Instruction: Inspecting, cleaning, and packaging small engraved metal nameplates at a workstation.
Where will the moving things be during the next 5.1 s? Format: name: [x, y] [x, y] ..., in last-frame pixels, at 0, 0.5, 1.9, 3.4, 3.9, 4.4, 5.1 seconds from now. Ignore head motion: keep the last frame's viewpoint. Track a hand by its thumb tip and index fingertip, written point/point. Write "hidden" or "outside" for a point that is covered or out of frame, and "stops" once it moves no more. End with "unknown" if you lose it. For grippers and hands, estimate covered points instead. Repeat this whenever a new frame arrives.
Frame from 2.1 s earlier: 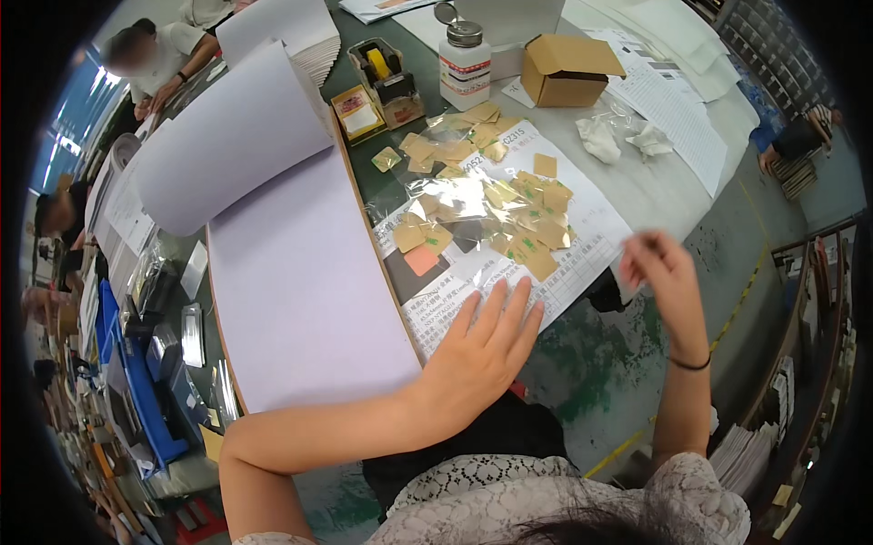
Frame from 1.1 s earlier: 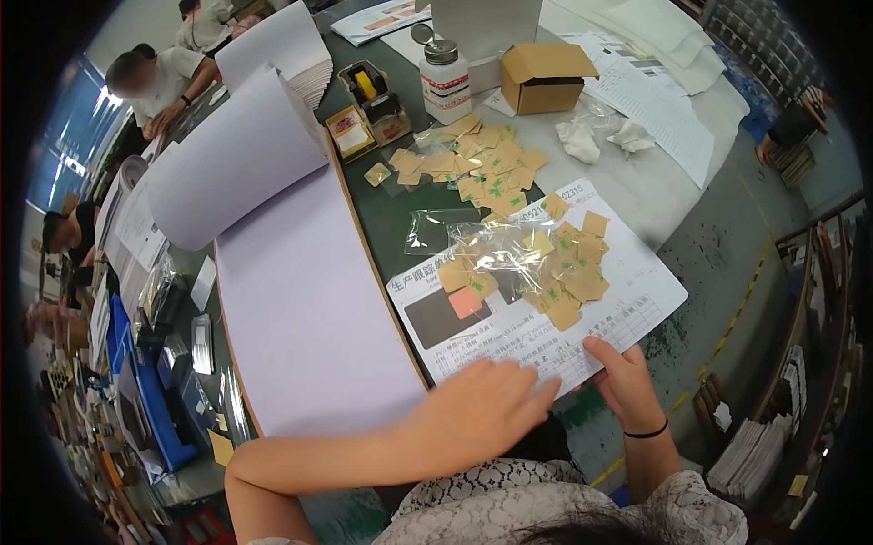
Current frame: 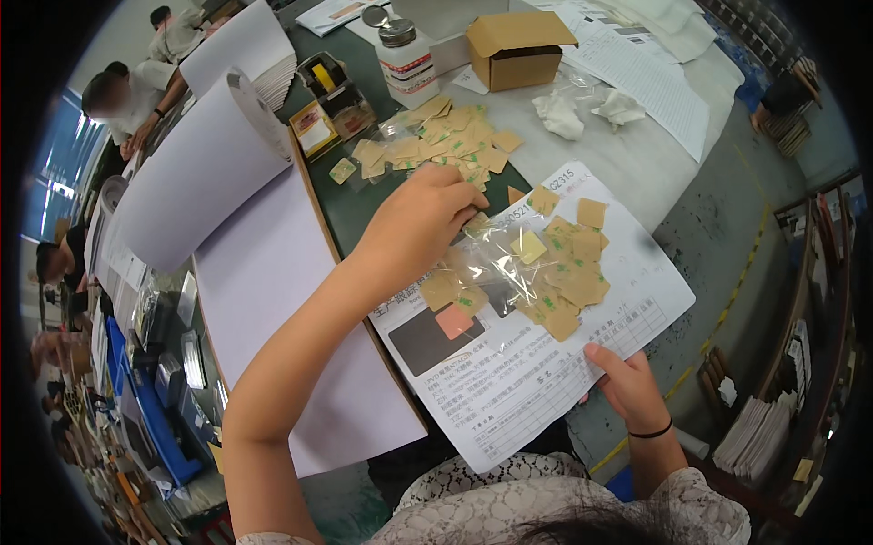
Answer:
printed production tracking sheet: [529, 322] [523, 319] [516, 307] [512, 293] [507, 285] stops
heap of tan backing scraps and clear film: [529, 270] [522, 270] [518, 263] [509, 258] [501, 247] [499, 232] [505, 247]
bunch of tan backing scraps: [436, 139] [436, 139] [446, 146] [420, 130] [410, 128] [547, 222] hidden
clear plastic film piece: [475, 234] [467, 270] hidden hidden hidden hidden hidden
left hand: [468, 213]/[482, 200] [471, 230]/[470, 223] [475, 196]/[470, 120] [436, 151]/[416, 119] [401, 142]/[398, 130] [564, 274]/[557, 225] [343, 183]/[338, 171]
right hand: [591, 351]/[582, 325] [582, 349]/[574, 322] [580, 329]/[571, 303] [573, 316]/[565, 293] [566, 303]/[554, 287] stops

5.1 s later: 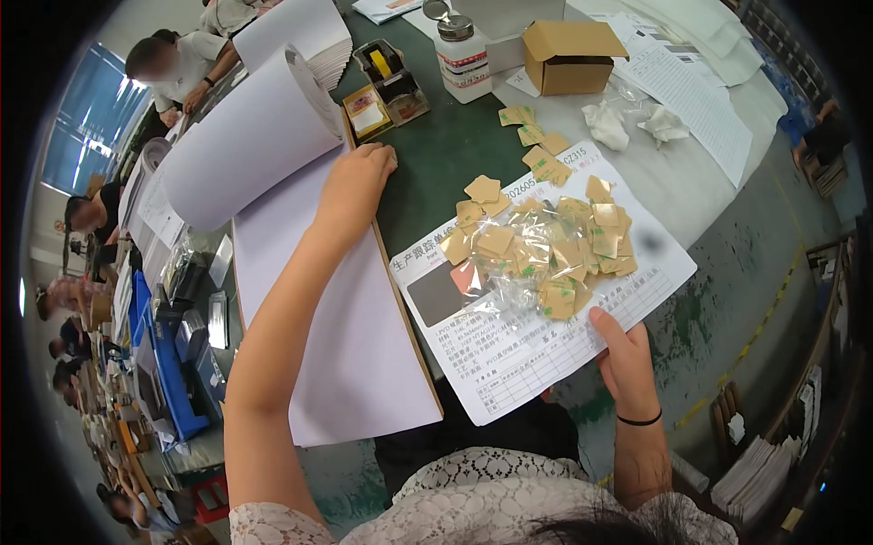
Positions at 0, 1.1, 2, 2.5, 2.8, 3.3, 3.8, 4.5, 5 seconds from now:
heap of tan backing scraps and clear film: [543, 248] [561, 253] [551, 252] [553, 254] [552, 258] [549, 256] [552, 259] [570, 262] [556, 257]
small cluster of tan backing scraps: [529, 128] [529, 128] [540, 135] [544, 137] [551, 139] [561, 139] hidden hidden hidden
tan backing square: [536, 158] [536, 158] [536, 158] [536, 158] [536, 158] [536, 161] [536, 164] [569, 183] hidden
left hand: [392, 167]/[388, 156] [491, 268]/[511, 217] [538, 150]/[516, 114] [553, 143]/[517, 116] [567, 156]/[535, 126] [569, 158]/[552, 139] [527, 157]/[516, 154] [564, 202]/[561, 182] [521, 207]/[517, 166]
right hand: [597, 311]/[591, 291] [596, 309]/[588, 289] [595, 310]/[585, 290] [593, 312]/[583, 293] [593, 320]/[584, 298] [588, 320]/[581, 296] [590, 326]/[582, 304] stops

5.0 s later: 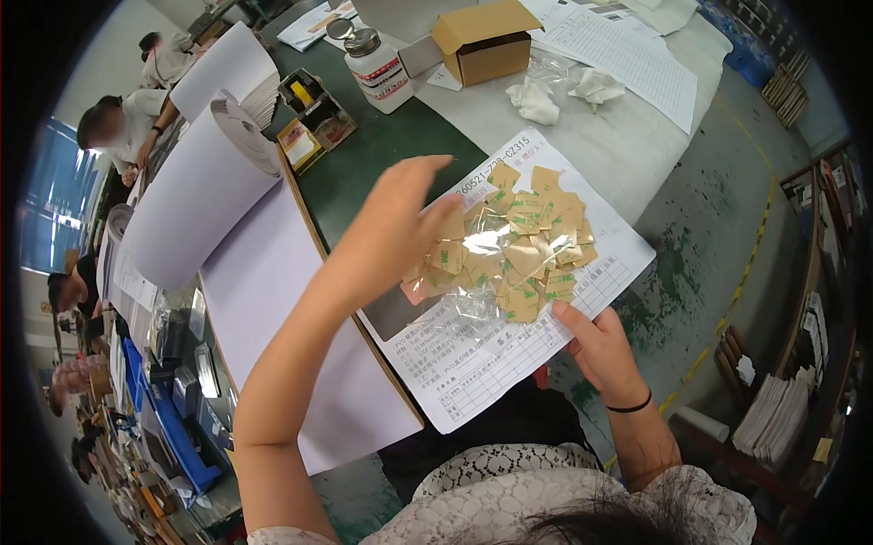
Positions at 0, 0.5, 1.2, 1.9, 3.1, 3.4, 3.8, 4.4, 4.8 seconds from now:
printed production tracking sheet: [496, 283] [504, 285] [670, 192] [749, 286] [734, 120] [795, 167] [801, 138] [752, 35] [760, 40]
heap of tan backing scraps and clear film: [507, 245] [506, 242] [686, 158] [751, 263] [739, 92] [797, 143] [800, 120] [744, 14] [750, 20]
left hand: [457, 205]/[446, 165] [384, 246]/[388, 238] [345, 420]/[338, 382] [345, 433]/[342, 412] [569, 48]/[552, 54] outside [407, 242]/[401, 242] [426, 269]/[421, 270] [424, 226]/[418, 234]
right hand: [559, 306]/[545, 290] [567, 305]/[555, 285] [725, 263]/[719, 224] [744, 375]/[750, 331] [794, 158]/[776, 138] [836, 210]/[822, 189] [840, 188]/[827, 170] [798, 69]/[783, 63] [802, 71]/[786, 63]

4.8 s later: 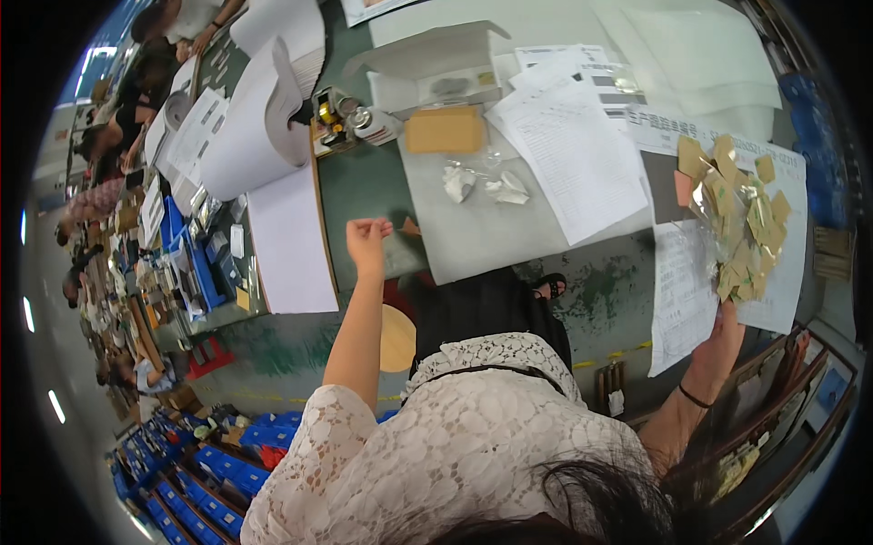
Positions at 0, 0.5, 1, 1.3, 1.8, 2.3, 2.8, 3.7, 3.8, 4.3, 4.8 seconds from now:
printed production tracking sheet: [720, 238] [713, 283] [755, 292] [782, 276] [824, 264] [839, 212] hidden [735, 34] [718, 32] [639, 23] hidden
heap of tan backing scraps and clear film: [734, 218] [729, 276] [762, 287] [789, 270] [828, 260] [842, 206] hidden [732, 30] [714, 28] [633, 19] hidden
left hand: [376, 217]/[371, 220] [748, 256]/[757, 249] [805, 286]/[810, 279] [809, 187]/[808, 185] [784, 224]/[781, 219] [737, 210]/[734, 213] [777, 134]/[774, 135] [725, 24]/[720, 17] [710, 9]/outside [698, 15]/outside [699, 14]/outside
right hand: [725, 298]/[730, 275] [726, 337]/[728, 318] [755, 331]/[754, 316] [786, 318]/[786, 304] [826, 297]/[826, 287] [846, 236]/[845, 228] unknown

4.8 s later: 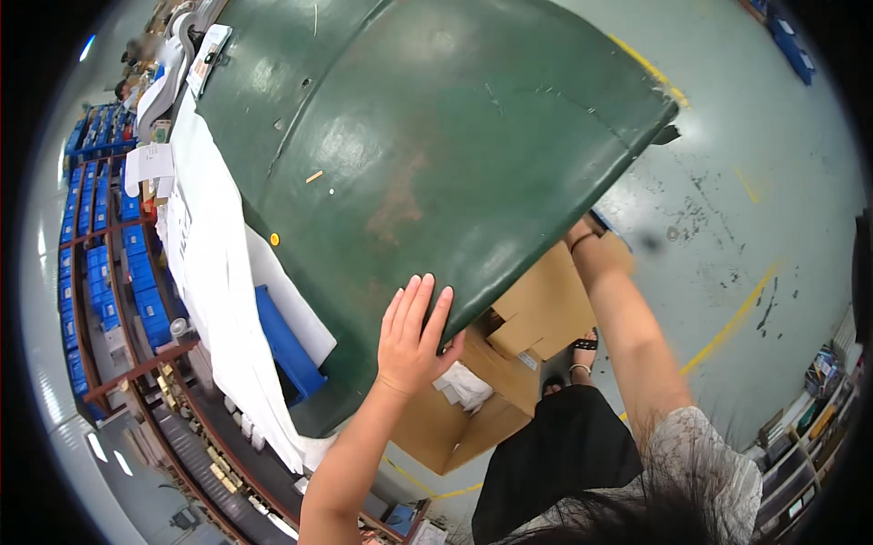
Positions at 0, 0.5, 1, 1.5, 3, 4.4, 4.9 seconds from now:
printed production tracking sheet: hidden hidden hidden [591, 238] [379, 488] [174, 344] [160, 222]
left hand: [453, 326]/[447, 288] [437, 317]/[430, 275] [454, 328]/[447, 284] [468, 319]/[466, 279] [461, 534]/[467, 527] [231, 385]/[236, 384] [215, 346]/[220, 348]
right hand: [544, 203]/[540, 201] [562, 267]/[556, 269] [571, 170]/[570, 167] [592, 251]/[590, 261] [392, 489]/[398, 484] [177, 335]/[176, 332] [165, 221]/[166, 211]

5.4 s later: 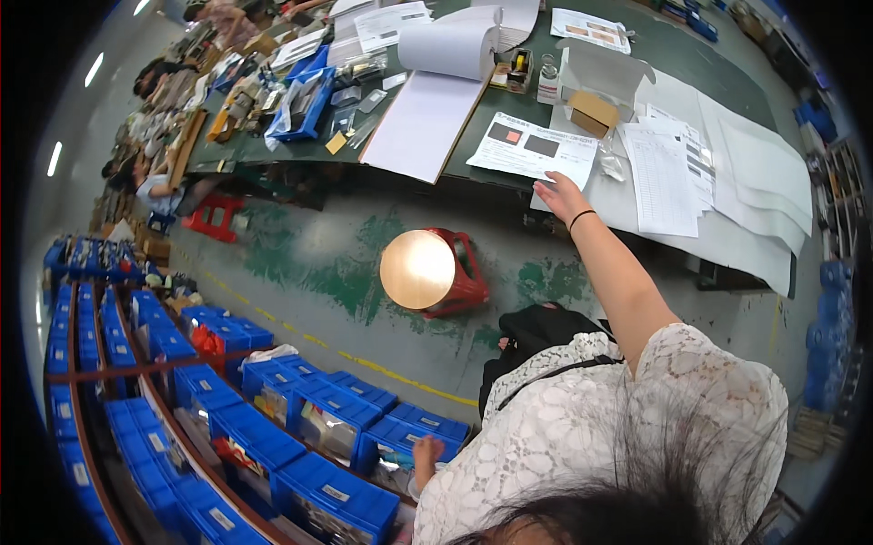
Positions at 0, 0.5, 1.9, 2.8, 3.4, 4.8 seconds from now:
left hand: [433, 436]/[438, 437] [440, 395]/[445, 396] [310, 318]/[314, 316] [311, 252]/[315, 254] [315, 260]/[320, 262] [315, 106]/[315, 88]
right hand: [548, 172]/[550, 171] [559, 178]/[569, 174] [343, 291]/[347, 292] [335, 94]/[333, 93] [353, 87]/[360, 79] [372, 91]/[375, 95]

